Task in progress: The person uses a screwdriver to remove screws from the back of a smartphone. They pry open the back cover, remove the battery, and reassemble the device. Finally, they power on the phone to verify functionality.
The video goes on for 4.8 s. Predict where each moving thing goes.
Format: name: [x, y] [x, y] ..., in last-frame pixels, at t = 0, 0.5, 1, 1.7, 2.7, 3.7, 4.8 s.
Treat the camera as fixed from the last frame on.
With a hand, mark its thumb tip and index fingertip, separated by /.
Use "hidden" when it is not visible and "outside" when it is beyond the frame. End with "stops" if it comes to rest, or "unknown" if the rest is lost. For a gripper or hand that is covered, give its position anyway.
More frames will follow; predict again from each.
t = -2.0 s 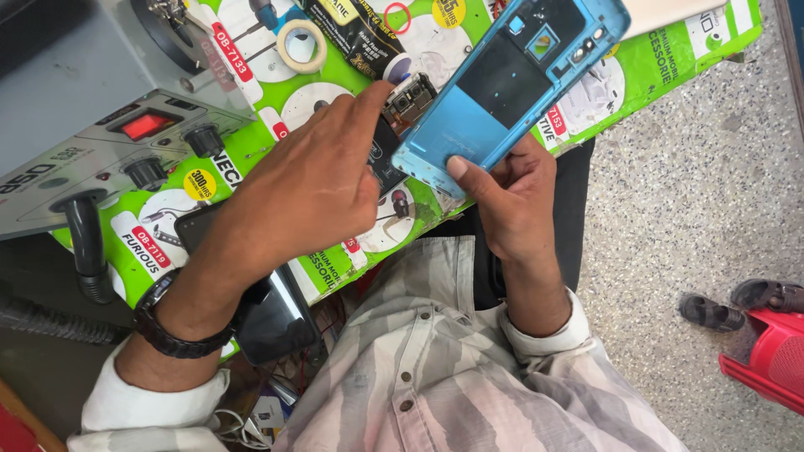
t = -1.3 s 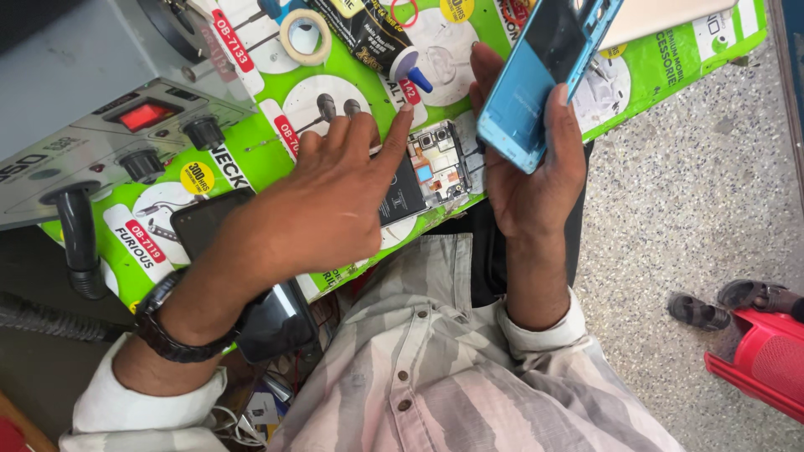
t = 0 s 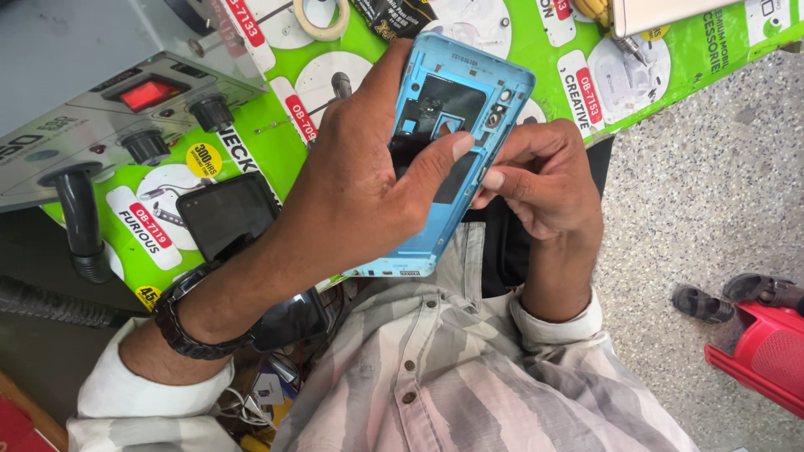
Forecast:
blue phone back cover: [440, 157] [438, 152] [435, 147] [424, 160] [414, 131] [412, 139] [406, 138]
yellow screwdriver: [603, 18] [603, 18] [603, 18] [603, 18] [612, 108] [583, 98] [601, 84]
left hand: [465, 142]/[440, 66] [481, 176]/[442, 52] [463, 159]/[436, 43] [465, 171]/[444, 47] [442, 138]/outside [452, 145]/outside [441, 125]/[418, 35]
right hand: [492, 177]/[485, 165] [488, 174]/[487, 165] [480, 165]/[476, 153] [552, 60]/[577, 3] [613, 107]/[686, 65] [591, 98]/[627, 74] [636, 85]/[660, 22]

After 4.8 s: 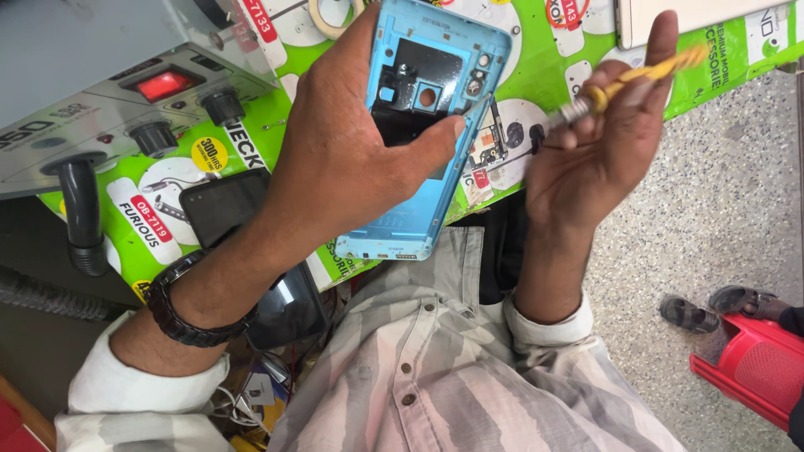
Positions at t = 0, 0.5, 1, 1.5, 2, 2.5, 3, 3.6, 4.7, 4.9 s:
blue phone back cover: [422, 132] [429, 138] [425, 159] [416, 68] outside outside stops
gold phone back cover: [691, 15] [691, 15] [691, 15] [691, 15] [691, 15] [713, 10] [733, 23] [489, 39] [493, 51] [496, 50]
yellow screwdriver: [616, 89] [578, 25] stops
left hand: [458, 121]/[442, 29] [462, 133]/[431, 37] [444, 133]/[436, 50] [385, 19]/outside outside [402, 57]/outside [430, 67]/outside [450, 88]/[458, 55] [454, 111]/[461, 94] [457, 111]/[461, 98]
right hand: [647, 92]/[671, 32] [517, 110]/[533, 92] [476, 146]/[478, 126] [651, 78]/[656, 72] outside outside [730, 35]/outside [542, 69]/[501, 21] [548, 89]/[518, 41] [550, 88]/[517, 42]

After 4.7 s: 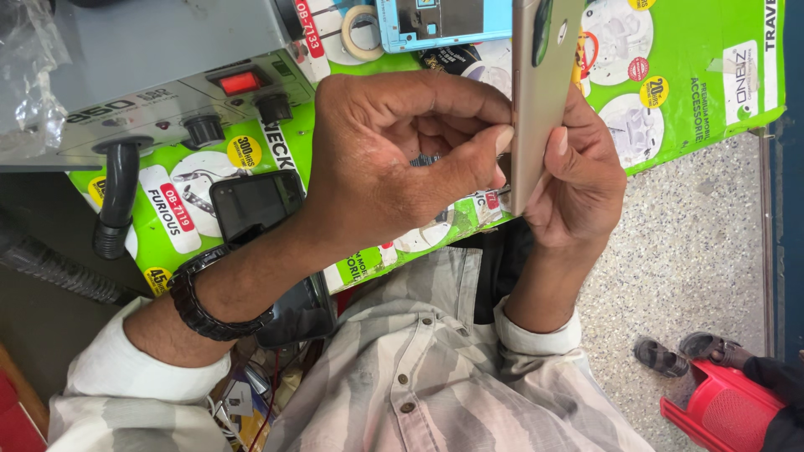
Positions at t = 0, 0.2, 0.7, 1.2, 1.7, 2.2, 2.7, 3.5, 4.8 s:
gold phone back cover: [543, 94] [545, 94] [552, 62] [505, 82] [471, 149] [489, 182] [487, 186] [490, 196] [461, 128]
left hand: [497, 140]/[503, 127] [500, 140]/[502, 129] [480, 109]/[486, 87] [442, 119]/[471, 27] [459, 201]/[496, 108] [485, 205]/[522, 112] [488, 206]/[524, 120] [488, 208]/[531, 132] [441, 166]/[490, 82]
right hand: [564, 133]/[539, 91] [565, 132]/[538, 92] [566, 126]/[567, 80] [488, 172]/[505, 167] [530, 148]/[554, 139] [524, 136]/[546, 136] [519, 141]/[543, 137] [515, 152]/[531, 148] [694, 115]/[703, 122]

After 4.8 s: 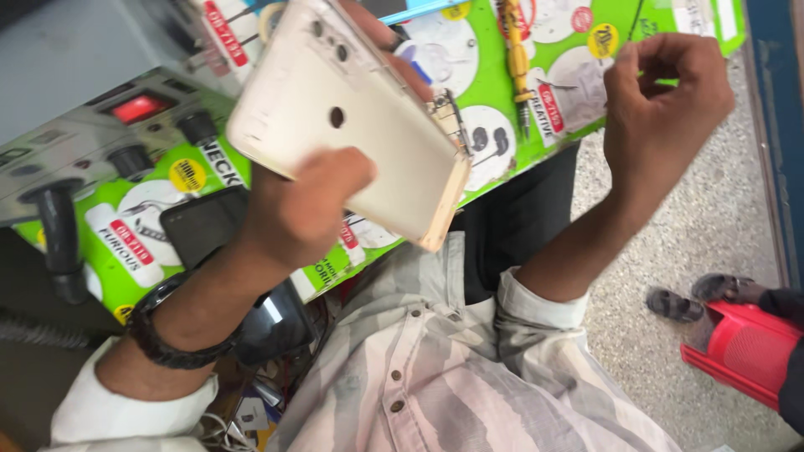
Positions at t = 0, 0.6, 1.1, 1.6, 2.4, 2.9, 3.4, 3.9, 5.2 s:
gold phone back cover: [352, 123] [356, 135] [401, 185] [395, 196] [392, 202] [385, 162] [422, 190] [438, 204] [442, 208]
small metal button strip: hidden hidden [544, 91] [480, 134] [463, 147] [450, 158] [463, 137] hidden hidden
left hand: [350, 164]/[376, 68] [349, 153]/[363, 81] [442, 190]/[427, 117] [436, 159]/[427, 143] [428, 155]/[418, 148] [381, 163]/[373, 64] [437, 206]/[406, 118] [458, 224]/[432, 138] [458, 228]/[439, 150]
right hand: [631, 53]/[641, 59] [556, 99]/[560, 84] [578, 75]/[564, 61] [519, 119]/[518, 71] [492, 141]/[526, 124] [447, 160]/[464, 147] [461, 147]/[476, 138] [465, 150]/[478, 148] [459, 154]/[480, 144]

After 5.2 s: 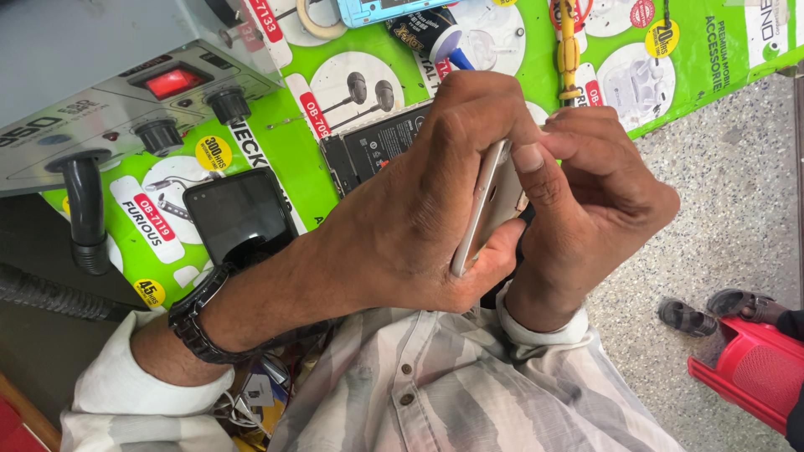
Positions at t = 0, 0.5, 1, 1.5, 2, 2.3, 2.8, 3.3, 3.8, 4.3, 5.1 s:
gold phone back cover: [490, 205] [490, 202] [476, 195] [463, 199] [463, 213] [466, 211] [480, 204] [567, 104] [596, 174] [598, 196] [594, 201]
small metal button strip: hidden hidden hidden hidden hidden hidden hidden [521, 35] [503, 111] [513, 159] hidden
left hand: [504, 228]/[512, 143] [489, 218]/[515, 146] [453, 220]/[486, 124] [451, 226]/[483, 135] [451, 232]/[485, 154] [445, 232]/[484, 143] [459, 216]/[495, 128] [459, 128]/[438, 15] [489, 138]/[499, 89] [465, 168]/[498, 136] [468, 190]/[474, 155]
right hand: [514, 146]/[539, 137] [512, 151]/[539, 143] [494, 134]/[510, 127] [487, 154]/[498, 137] [483, 170]/[501, 157] [491, 169]/[508, 152] [528, 155]/[548, 141] [589, 220]/outside [585, 255]/[637, 74] [571, 278]/[634, 116] [571, 285]/[677, 84]

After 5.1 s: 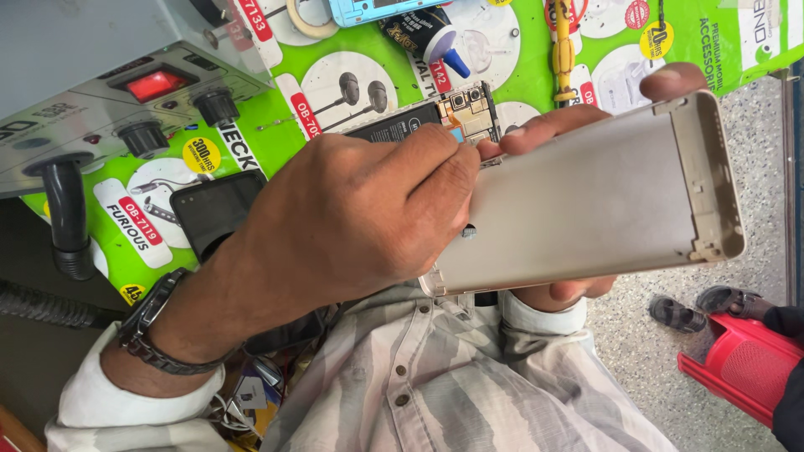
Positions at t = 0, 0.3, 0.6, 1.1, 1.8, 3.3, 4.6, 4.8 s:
gold phone back cover: [578, 203] [585, 203] [577, 201] [600, 199] [582, 211] [567, 241] [606, 233] [599, 234]
left hand: [453, 192]/[458, 157] [469, 181]/[462, 167] [460, 177]/[465, 162] [459, 189]/[478, 157] [483, 168]/[469, 157] [480, 202]/[481, 170] [465, 204]/[478, 183] [470, 200]/[481, 182]
right hand: [555, 288]/[661, 84] [560, 285]/[665, 86] [556, 287]/[663, 89] [580, 282]/[694, 78] [642, 272]/[648, 115] [656, 156]/[492, 178] [692, 269]/[726, 99] [669, 279]/[710, 114]

